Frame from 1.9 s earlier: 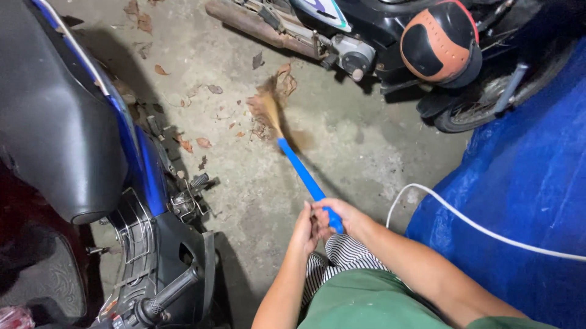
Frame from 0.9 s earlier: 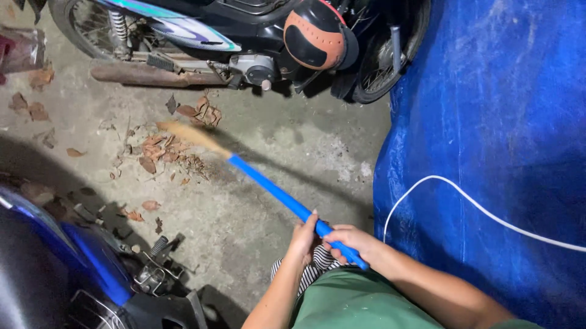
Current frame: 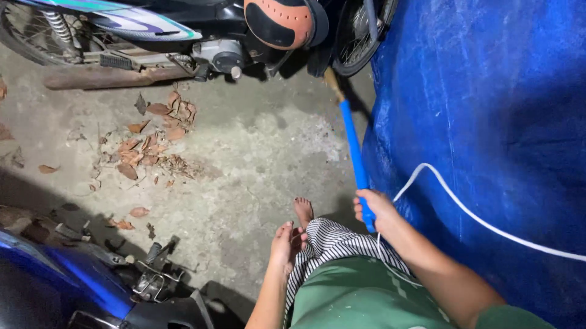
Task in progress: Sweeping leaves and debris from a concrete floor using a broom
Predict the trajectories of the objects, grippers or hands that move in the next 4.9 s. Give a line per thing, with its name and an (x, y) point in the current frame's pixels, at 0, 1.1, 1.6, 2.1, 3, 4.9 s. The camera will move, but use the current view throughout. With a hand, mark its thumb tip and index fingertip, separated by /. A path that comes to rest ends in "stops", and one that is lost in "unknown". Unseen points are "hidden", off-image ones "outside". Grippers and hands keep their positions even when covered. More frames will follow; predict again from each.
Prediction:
straw broom with blue handle: (353, 142) (244, 184) (286, 162) (223, 181) (239, 232) (242, 254)
right hand: (356, 192)/(358, 194) (273, 219)/(279, 227) (291, 207)/(295, 209) (284, 199)/(281, 202) (296, 293)/(296, 288) unknown

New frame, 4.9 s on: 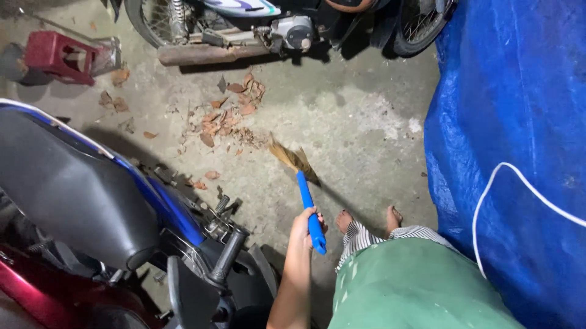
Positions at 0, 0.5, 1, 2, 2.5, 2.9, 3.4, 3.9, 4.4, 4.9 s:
straw broom with blue handle: (302, 185) (304, 187) (302, 189) (310, 177) (320, 173) (341, 162) (403, 145) (403, 150) (436, 156) (383, 136)
left hand: (317, 207)/(317, 212) (317, 206)/(316, 211) (313, 209)/(315, 214) (323, 196)/(323, 200) (336, 194)/(335, 197) (347, 200)/(345, 201) (424, 189)/(415, 188) (383, 204)/(379, 206) (390, 199)/(388, 203) (424, 180)/(423, 185)

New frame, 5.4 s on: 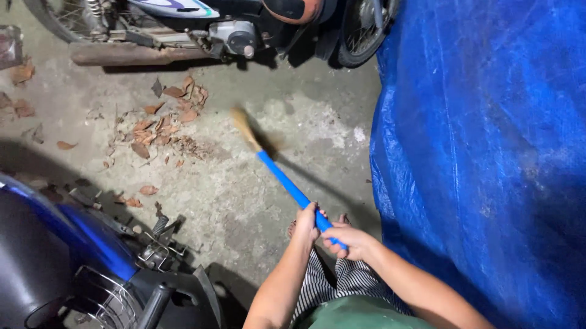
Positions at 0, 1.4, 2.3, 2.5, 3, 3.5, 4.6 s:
straw broom with blue handle: (282, 177) (241, 221) (296, 112) (245, 110) (240, 95) (242, 103) (250, 275)
left hand: (317, 203)/(316, 206) (285, 231)/(285, 234) (270, 198)/(273, 197) (264, 169)/(270, 169) (268, 131)/(274, 133) (262, 139)/(270, 139) (268, 241)/(270, 242)
right hand: (323, 238)/(322, 233) (290, 266)/(291, 263) (288, 149)/(295, 146) (260, 153)/(265, 150) (277, 132)/(280, 130) (299, 129)/(298, 130) (279, 240)/(285, 243)

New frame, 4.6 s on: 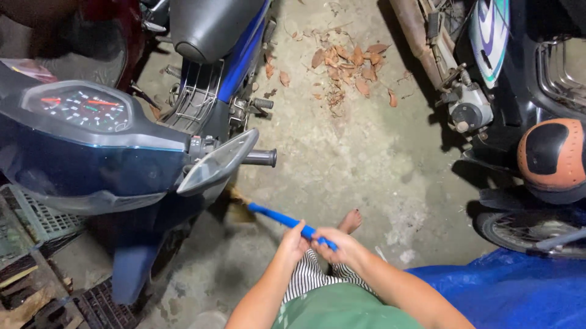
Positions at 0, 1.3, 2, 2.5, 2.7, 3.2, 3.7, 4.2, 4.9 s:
straw broom with blue handle: (273, 215) (325, 170) (360, 164) (284, 206) (309, 159) (290, 177) (365, 141) (369, 172) (452, 186)
left hand: (306, 219)/(304, 220) (331, 218)/(331, 223) (343, 218)/(337, 218) (328, 220)/(327, 227) (330, 205)/(329, 208) (327, 222)/(321, 226) (368, 209)/(360, 207) (371, 210)/(370, 214) (445, 223)/(447, 228)
right hand: (317, 233)/(317, 239) (330, 247)/(329, 246) (352, 230)/(352, 229) (321, 228)/(321, 236) (329, 190)/(330, 196) (322, 240)/(323, 242) (353, 223)/(352, 222) (353, 224)/(353, 222) (416, 227)/(416, 227)

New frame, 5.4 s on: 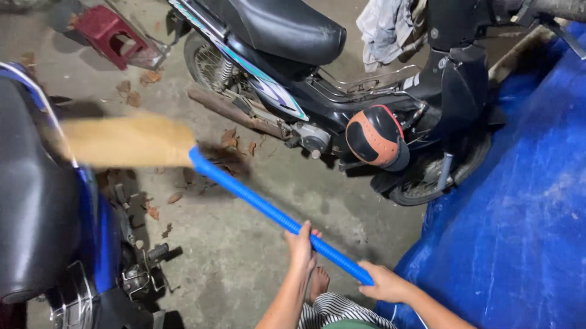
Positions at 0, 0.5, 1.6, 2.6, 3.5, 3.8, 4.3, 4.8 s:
straw broom with blue handle: (233, 186) (274, 174) (254, 95) (272, 137) (330, 125) (326, 161) (333, 164) (323, 149)
left hand: (306, 221)/(297, 225) (308, 195)/(303, 196) (285, 140)/(280, 141) (315, 160)/(310, 168) (354, 146)/(351, 154) (350, 168)/(343, 175) (352, 175)/(349, 180) (340, 164)/(334, 169)
right hand: (362, 290)/(360, 279) (338, 262)/(336, 253) (291, 225)/(294, 213) (387, 266)/(386, 250) (393, 256)/(399, 218) (425, 282)/(417, 232) (395, 277)/(391, 233) (371, 282)/(375, 239)

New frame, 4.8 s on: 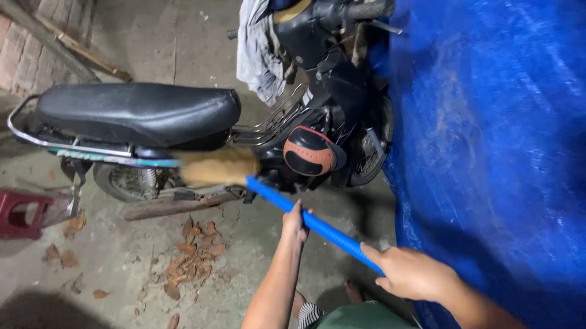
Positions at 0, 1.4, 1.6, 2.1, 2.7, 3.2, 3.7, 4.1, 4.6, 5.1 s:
straw broom with blue handle: (279, 201) (351, 171) (384, 167) (387, 163) (378, 171) (392, 169) (387, 166) (411, 196) (389, 204) (238, 164)
left hand: (300, 200)/(298, 206) (407, 241)/(396, 245) (404, 225)/(387, 219) (372, 213)/(366, 214) (380, 208)/(375, 211) (365, 217)/(364, 220) (355, 215)/(355, 219) (352, 220)/(352, 224) (359, 233)/(359, 231) (265, 168)/(257, 171)
right hand: (384, 286)/(365, 248) (395, 272)/(409, 255) (393, 241)/(402, 233) (399, 222)/(401, 223) (390, 220)/(396, 219) (398, 217)/(402, 222) (397, 214)/(402, 218) (412, 233)/(417, 240) (412, 280)/(419, 284) (354, 283)/(351, 243)

